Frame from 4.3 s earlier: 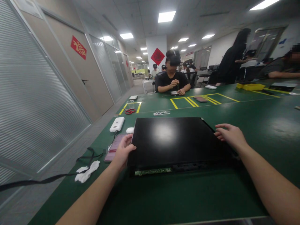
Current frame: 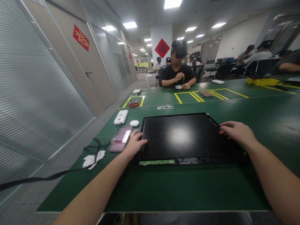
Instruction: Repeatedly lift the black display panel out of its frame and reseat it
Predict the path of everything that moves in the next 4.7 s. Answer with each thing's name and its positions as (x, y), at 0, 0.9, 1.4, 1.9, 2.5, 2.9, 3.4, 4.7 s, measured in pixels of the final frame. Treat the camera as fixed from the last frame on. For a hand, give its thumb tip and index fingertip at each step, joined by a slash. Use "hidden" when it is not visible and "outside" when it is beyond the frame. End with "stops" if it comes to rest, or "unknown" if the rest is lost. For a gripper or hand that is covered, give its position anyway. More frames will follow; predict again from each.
left hand: (147, 140)/(145, 135) (145, 143)/(145, 134) (143, 142)/(144, 135) (139, 141)/(144, 134) (141, 141)/(143, 134) (142, 138)/(139, 132) (142, 136)/(138, 131) (143, 134)/(140, 129)

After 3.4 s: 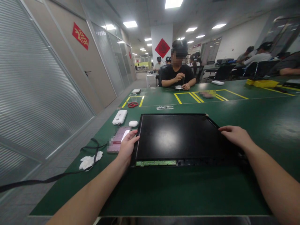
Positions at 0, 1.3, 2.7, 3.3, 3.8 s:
black display panel: (180, 135) (178, 133) (178, 133) (182, 130) (182, 125)
left hand: (141, 137)/(137, 132) (142, 135)/(139, 130) (147, 137)/(145, 130) (146, 136)/(145, 126) (139, 132)/(140, 124)

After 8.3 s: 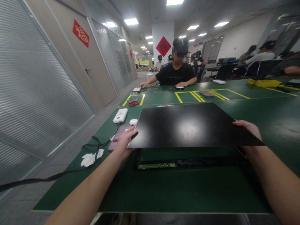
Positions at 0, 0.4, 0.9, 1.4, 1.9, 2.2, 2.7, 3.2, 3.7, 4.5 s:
black display panel: (187, 124) (179, 128) (177, 129) (174, 130) (179, 131) (180, 132) (182, 133) stops
left hand: (138, 131)/(140, 125) (134, 129)/(136, 122) (137, 131)/(136, 124) (134, 131)/(133, 126) (141, 133)/(138, 128) (144, 135)/(140, 130) (146, 136)/(143, 130) (147, 138)/(144, 133) stops
right hand: (232, 124)/(225, 119) (222, 129)/(217, 126) (224, 124)/(222, 121) (224, 123)/(220, 121) (228, 123)/(223, 123) stops

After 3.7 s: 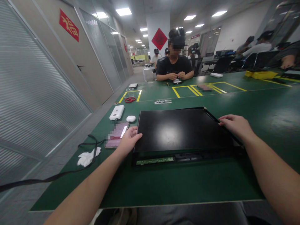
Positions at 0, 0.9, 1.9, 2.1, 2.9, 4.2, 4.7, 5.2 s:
left hand: (145, 134)/(141, 129) (145, 135)/(141, 129) (142, 134)/(140, 126) (142, 137)/(140, 130) (143, 139)/(141, 133) (139, 138)/(141, 129) stops

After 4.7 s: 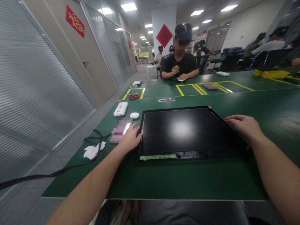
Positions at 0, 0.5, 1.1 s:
left hand: (142, 133)/(142, 130) (141, 133)/(142, 130) (142, 129)/(143, 123)

